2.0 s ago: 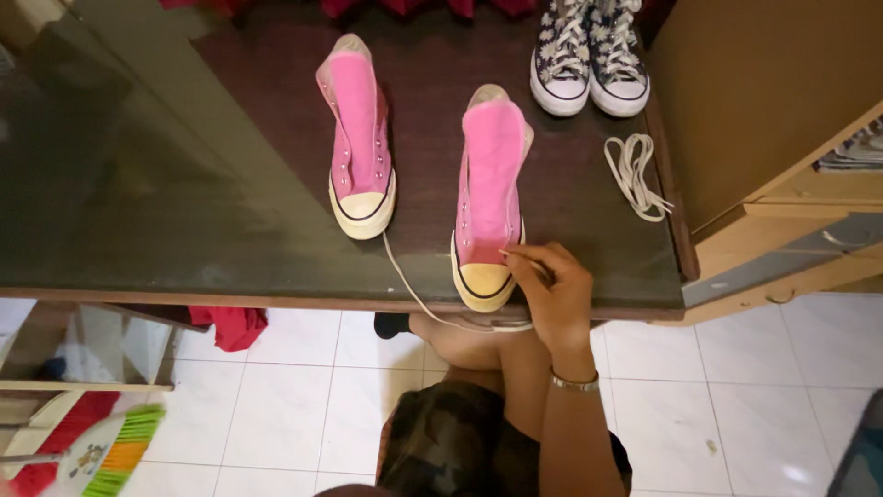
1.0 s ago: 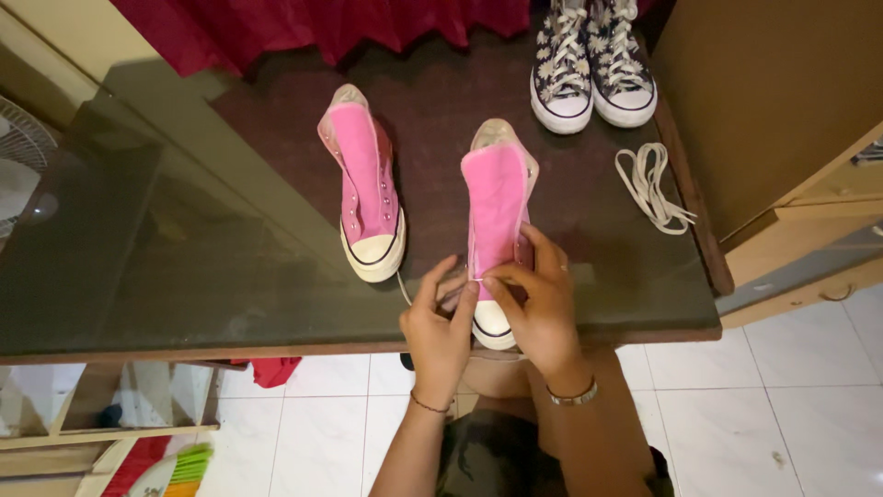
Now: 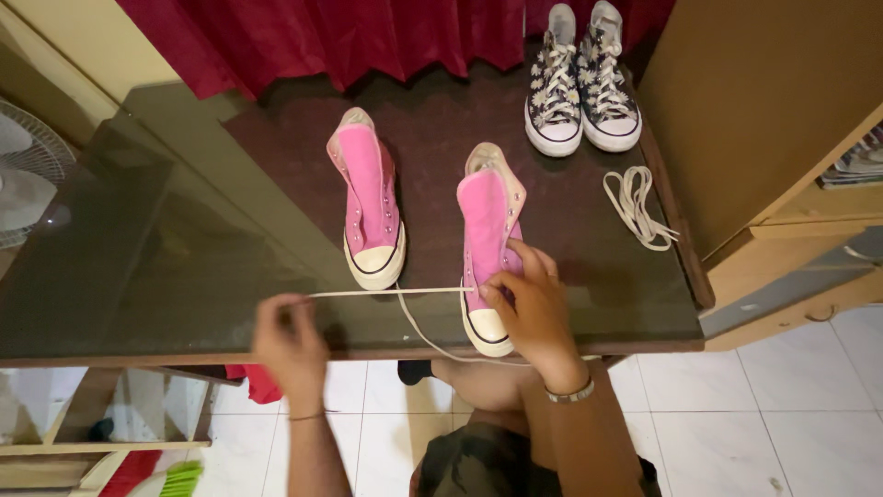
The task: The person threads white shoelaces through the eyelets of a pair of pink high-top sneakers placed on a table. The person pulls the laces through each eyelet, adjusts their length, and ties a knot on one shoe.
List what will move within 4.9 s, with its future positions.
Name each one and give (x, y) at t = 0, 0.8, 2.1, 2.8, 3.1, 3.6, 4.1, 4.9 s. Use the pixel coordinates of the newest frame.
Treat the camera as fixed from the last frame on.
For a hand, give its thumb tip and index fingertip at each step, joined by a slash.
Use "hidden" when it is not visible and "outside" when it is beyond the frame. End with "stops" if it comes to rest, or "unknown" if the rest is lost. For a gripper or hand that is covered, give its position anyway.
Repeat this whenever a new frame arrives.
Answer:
white shoelace: (407, 291) (419, 289) (347, 318) (371, 316) (370, 314) (384, 323) (434, 322) (386, 316)
left hand: (300, 300)/(296, 297) (383, 287)/(380, 287) (456, 307)/(447, 270) (486, 307)/(485, 296) (488, 308)/(487, 299) (524, 336)/(532, 300) (409, 312)/(405, 295) (476, 342)/(469, 290)
right hand: (484, 294)/(489, 293) (489, 294)/(491, 292) (489, 295)/(491, 291) (516, 315)/(521, 308) (527, 319)/(528, 313) (565, 346)/(562, 320) (567, 327)/(566, 307) (508, 337)/(506, 322)

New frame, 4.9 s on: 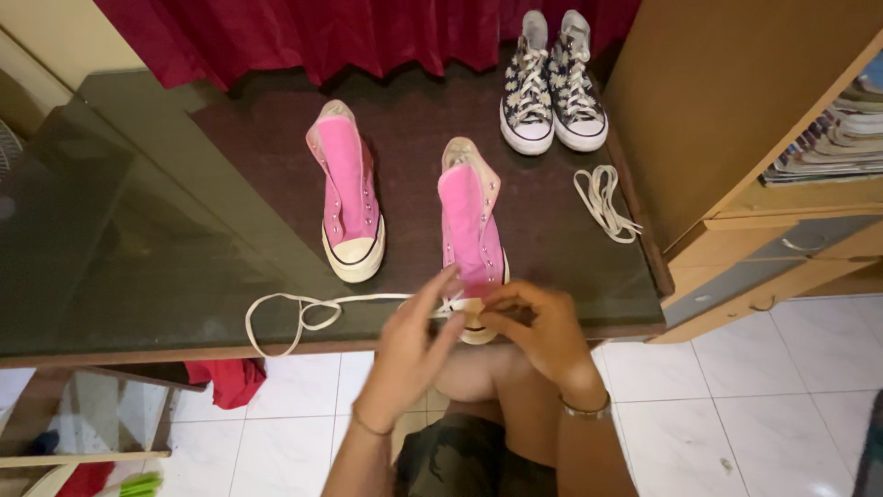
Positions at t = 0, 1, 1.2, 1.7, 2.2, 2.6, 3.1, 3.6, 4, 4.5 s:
white shoelace: (370, 297) (366, 296) (367, 295) (365, 298) (523, 277) (368, 296) (369, 296) (516, 276) (507, 277) (475, 281)
left hand: (459, 319)/(453, 269) (473, 278)/(469, 275) (480, 283)/(479, 279) (487, 285)/(482, 281) (485, 286)/(481, 282) (487, 286)/(482, 282) (486, 286)/(481, 282) (486, 285)/(481, 281) (484, 287)/(481, 280) (446, 283)/(444, 271)
right hand: (488, 317)/(486, 303) (491, 284)/(499, 275) (504, 284)/(507, 279) (503, 284)/(502, 281) (629, 258)/(638, 254) (514, 279)/(514, 273) (514, 277)/(513, 269) (578, 262)/(580, 258) (529, 274)/(529, 274) (529, 274)/(532, 256)

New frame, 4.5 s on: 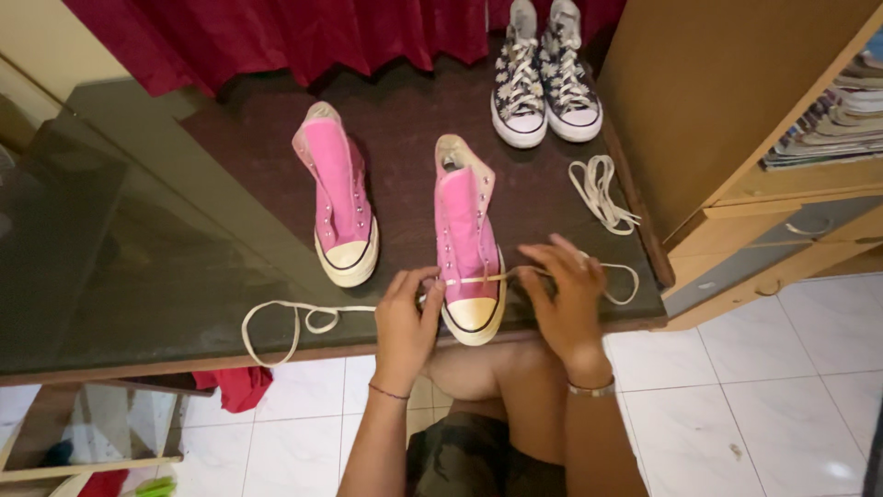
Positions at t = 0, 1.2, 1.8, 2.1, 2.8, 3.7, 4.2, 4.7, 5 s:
white shoelace: (469, 280) (460, 280) (460, 280) (482, 272) (443, 286) (415, 290) (424, 285) (426, 286) (442, 281)
left hand: (440, 283)/(438, 271) (448, 184)/(436, 169) (458, 157)/(447, 140) (471, 238)/(468, 226) (426, 307)/(426, 292) (378, 334)/(371, 307) (438, 331)/(440, 322) (443, 329)/(440, 323) (405, 318)/(402, 317)
right hand: (524, 271)/(526, 252) (483, 280)/(494, 253) (480, 283)/(491, 254) (515, 279)/(520, 275) (554, 337)/(527, 340) (459, 302)/(454, 296) (472, 308)/(466, 296) (461, 318)/(452, 309) (537, 246)/(543, 244)

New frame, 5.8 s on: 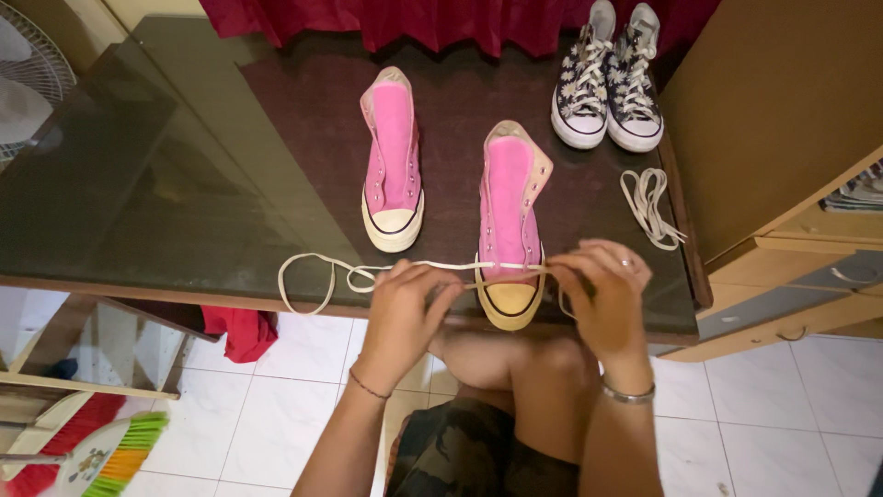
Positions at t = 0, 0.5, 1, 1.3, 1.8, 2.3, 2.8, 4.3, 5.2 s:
white shoelace: (490, 266) (510, 249) (499, 260) (497, 263) (491, 262) (460, 252) (442, 267) (484, 265) (385, 258)
left hand: (460, 288)/(459, 285) (505, 244)/(492, 226) (486, 252)/(479, 238) (482, 257)/(477, 246) (481, 254)/(477, 248) (424, 240)/(423, 238) (391, 237)/(381, 211) (477, 252)/(473, 235) (518, 164)/(505, 146)
right hand: (556, 268)/(555, 259) (532, 248)/(533, 245) (511, 248)/(516, 245) (510, 249)/(514, 248) (505, 249)/(511, 247) (501, 249)/(505, 255) (502, 253)/(504, 255) (512, 282)/(521, 242) (516, 280)/(530, 242)

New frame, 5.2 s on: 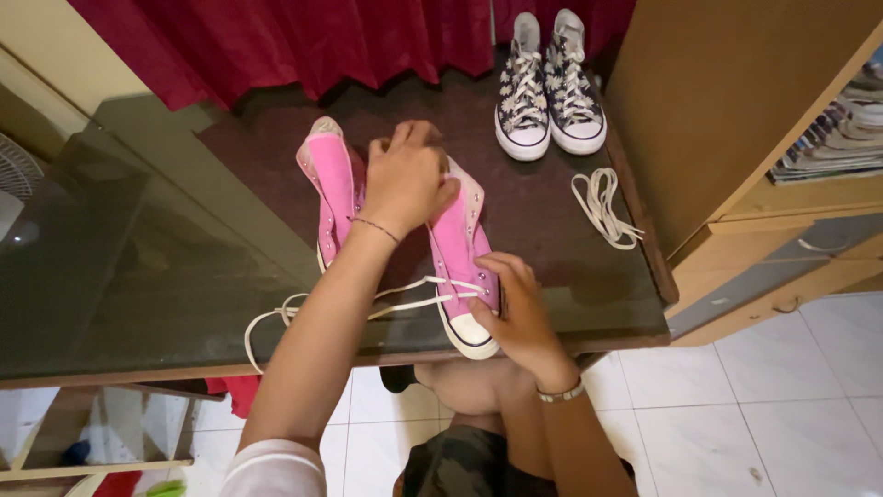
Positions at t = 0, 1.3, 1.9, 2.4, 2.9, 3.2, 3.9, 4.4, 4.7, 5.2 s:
pink high-top sneaker: (461, 248) (460, 251) (453, 271) (453, 275) (436, 281) (426, 289) (428, 295) (428, 295) (428, 295) (438, 290)
white shoelace: (428, 283) (428, 283) (428, 283) (380, 297) (398, 353) (383, 361) (423, 317) (406, 332) (366, 389) (465, 311)
left hand: (455, 187)/(440, 173) (411, 132)/(427, 170) (413, 169)/(425, 169) (435, 335)/(430, 325) (360, 389)/(356, 389) (242, 461)/(247, 462) (285, 460)/(294, 443) (311, 440)/(311, 426) (314, 424)/(318, 407) (442, 318)/(446, 295)
right hand: (473, 302)/(479, 262) (454, 292)/(469, 224) (454, 319)/(485, 254) (482, 302)/(484, 265) (431, 359)/(429, 335) (419, 358)/(411, 338) (290, 355)/(283, 337) (177, 479)/(158, 460) (314, 392)/(303, 359) (460, 321)/(467, 310)

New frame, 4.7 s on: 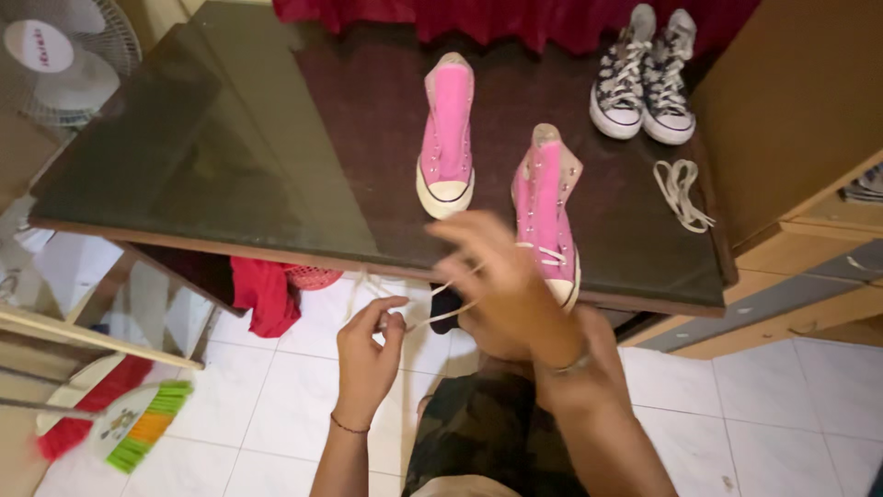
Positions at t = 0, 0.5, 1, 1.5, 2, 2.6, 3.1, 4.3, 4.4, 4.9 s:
white shoelace: (439, 304) (548, 254) (552, 253) (541, 273) (516, 259) (570, 260) (526, 254) (550, 264) (547, 257) (586, 281)
left hand: (397, 317)/(401, 305) (545, 246)/(553, 226) (538, 254)/(545, 235) (539, 255)/(544, 235) (534, 256)/(543, 232) (544, 256)/(540, 235) (544, 257)/(540, 234) (534, 258)/(533, 250) (602, 327)/(606, 316) (713, 443)/(746, 444)
right hand: (451, 266)/(445, 236) (548, 258)/(555, 251) (590, 253)/(595, 243) (571, 253)/(567, 250) (547, 252)/(549, 236) (657, 243)/(660, 246) (546, 249)/(551, 241) (616, 231)/(591, 238) (636, 247)/(579, 259) (712, 392)/(697, 397)

